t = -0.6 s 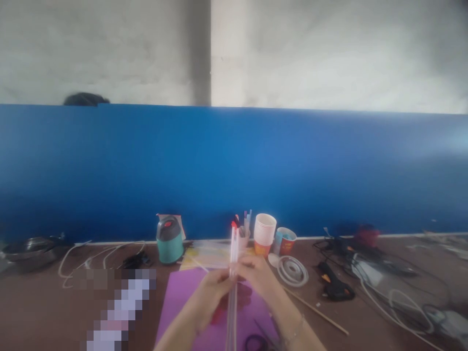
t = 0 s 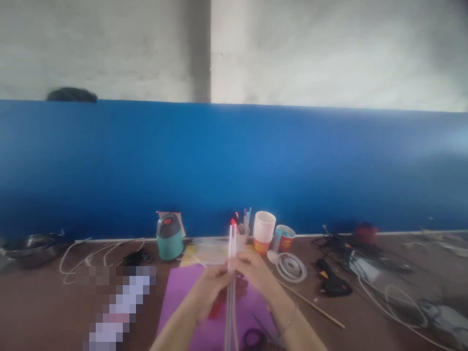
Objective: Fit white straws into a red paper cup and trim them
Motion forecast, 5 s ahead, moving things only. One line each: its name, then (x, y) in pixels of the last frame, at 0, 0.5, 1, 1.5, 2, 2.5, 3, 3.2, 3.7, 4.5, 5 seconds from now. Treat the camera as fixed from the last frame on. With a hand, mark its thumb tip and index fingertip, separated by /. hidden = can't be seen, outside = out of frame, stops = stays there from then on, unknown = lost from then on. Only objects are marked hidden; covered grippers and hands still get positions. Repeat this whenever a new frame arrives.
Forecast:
bunch of white straws: (232, 286) (237, 281) (239, 275) (237, 279) (237, 279) (235, 279) (234, 280) (234, 281) (237, 280) (235, 281) (229, 281)
red paper cup: (217, 307) (217, 290) (208, 271) (205, 268) stops
left hand: (238, 268)/(243, 272) (227, 312)/(228, 266) (210, 282)/(219, 254) (244, 272)/(244, 283) (243, 274)/(242, 285) (243, 276)/(240, 287) (242, 277)/(240, 286) (243, 277)/(241, 286) (245, 276)/(244, 286) (241, 271)/(243, 280) (237, 269)/(234, 280)
right hand: (229, 259)/(228, 271) (239, 247)/(237, 258) (241, 245)/(239, 252) (235, 249)/(240, 266) (233, 251)/(236, 267) (232, 252)/(236, 267) (233, 250)/(235, 266) (233, 250)/(234, 264) (235, 248)/(235, 261) (233, 251)/(235, 267) (248, 268)/(252, 280)

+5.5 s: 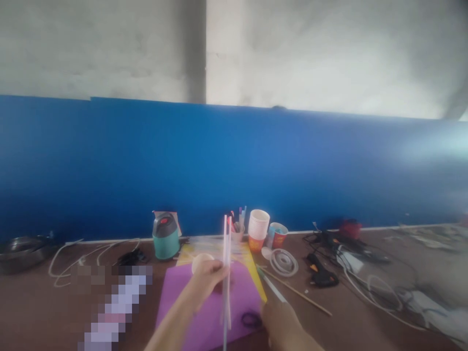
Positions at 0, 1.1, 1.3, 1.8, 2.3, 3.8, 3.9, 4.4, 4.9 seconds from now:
bunch of white straws: (227, 278) (223, 274) (224, 275) (221, 272) (234, 281) (233, 286) stops
black-handled scissors: (256, 321) (241, 276) (238, 280) (237, 271) (248, 260) (247, 267) stops
left hand: (234, 264)/(233, 276) (230, 263)/(231, 269) (230, 262)/(231, 269) (228, 257)/(229, 262) (241, 272)/(239, 281) (242, 284)/(236, 298) (242, 284)/(237, 299) (242, 287)/(238, 298) (242, 287)/(239, 295)
right hand: (265, 314)/(261, 314) (240, 270)/(232, 255) (239, 275)/(227, 255) (237, 269)/(222, 263) (240, 254)/(242, 253) (232, 265)/(242, 262) (233, 265)/(242, 261) (234, 263)/(243, 259) (234, 258)/(242, 257)

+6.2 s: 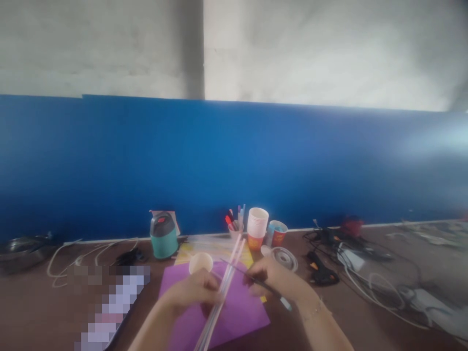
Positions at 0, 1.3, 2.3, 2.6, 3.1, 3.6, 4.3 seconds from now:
bunch of white straws: (223, 292) (224, 297) (229, 295) (235, 303) (236, 305) (235, 304) (231, 300)
black-handled scissors: (245, 273) (246, 276) (240, 305) (246, 304) stops
left hand: (228, 302)/(227, 310) (225, 308)/(228, 315) (237, 278)/(234, 289) (243, 294)/(241, 300) (245, 283)/(246, 289) (244, 280)/(244, 288) (237, 272)/(235, 279)
right hand: (247, 297)/(245, 289) (250, 302)/(247, 293) (243, 313)/(239, 293) (231, 264)/(231, 275) (228, 269)/(228, 277) (229, 263)/(229, 280) (292, 262)/(289, 260)

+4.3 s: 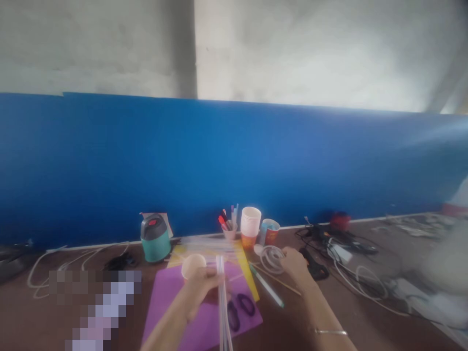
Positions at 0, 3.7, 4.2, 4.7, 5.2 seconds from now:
bunch of white straws: (223, 300) (194, 280) (211, 288) stops
white tape roll: (273, 258) hidden (264, 263) stops
left hand: (229, 273)/(228, 279) (196, 249)/(199, 256) (216, 259)/(219, 267) stops

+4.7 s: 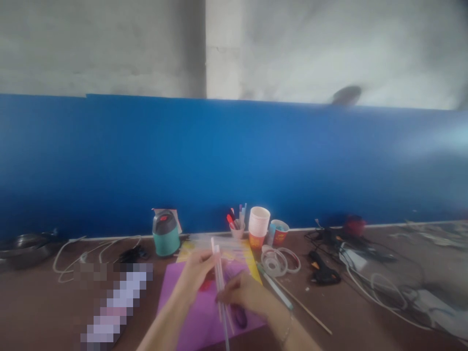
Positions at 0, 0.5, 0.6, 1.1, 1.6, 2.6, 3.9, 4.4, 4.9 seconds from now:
bunch of white straws: (220, 284) (222, 282) (222, 282) (225, 282) (228, 280) (227, 279) (217, 275) (213, 279) (220, 294)
black-handled scissors: (240, 309) (240, 309) (240, 309) (240, 309) (240, 309) (240, 309) (241, 299) (242, 287) (243, 273)
left hand: (224, 252)/(225, 263) (225, 256)/(228, 261) (224, 255)/(227, 259) (228, 258)/(230, 266) (233, 263)/(233, 270) (231, 262)/(233, 265) (220, 254)/(222, 258) (220, 261)/(221, 267) (230, 287)/(230, 290)
right hand: (218, 298)/(224, 311) (217, 288)/(219, 299) (216, 289)/(218, 303) (221, 283)/(223, 298) (222, 282)/(231, 294) (225, 277)/(231, 290) (249, 315)/(241, 292) unknown

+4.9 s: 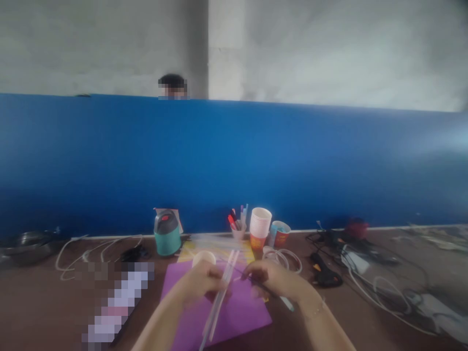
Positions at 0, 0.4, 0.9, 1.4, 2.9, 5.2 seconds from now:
bunch of white straws: (221, 294) (221, 294) (218, 296) (218, 299) (227, 290) (227, 280)
black-handled scissors: (245, 274) (245, 274) (244, 273) (245, 276) (248, 296) (248, 294)
small clear tape roll: (268, 252) (268, 252) (268, 252) (268, 252) (268, 252) (253, 249)
left hand: (231, 288)/(231, 291) (231, 286)/(232, 289) (229, 286)/(230, 288) (229, 289)/(229, 291) (235, 267)/(232, 272) (233, 259)/(238, 263)
right hand: (248, 294)/(242, 281) (249, 296)/(240, 283) (244, 293)/(240, 284) (243, 290)/(237, 285) (257, 311)/(250, 294) (257, 261)/(248, 246)

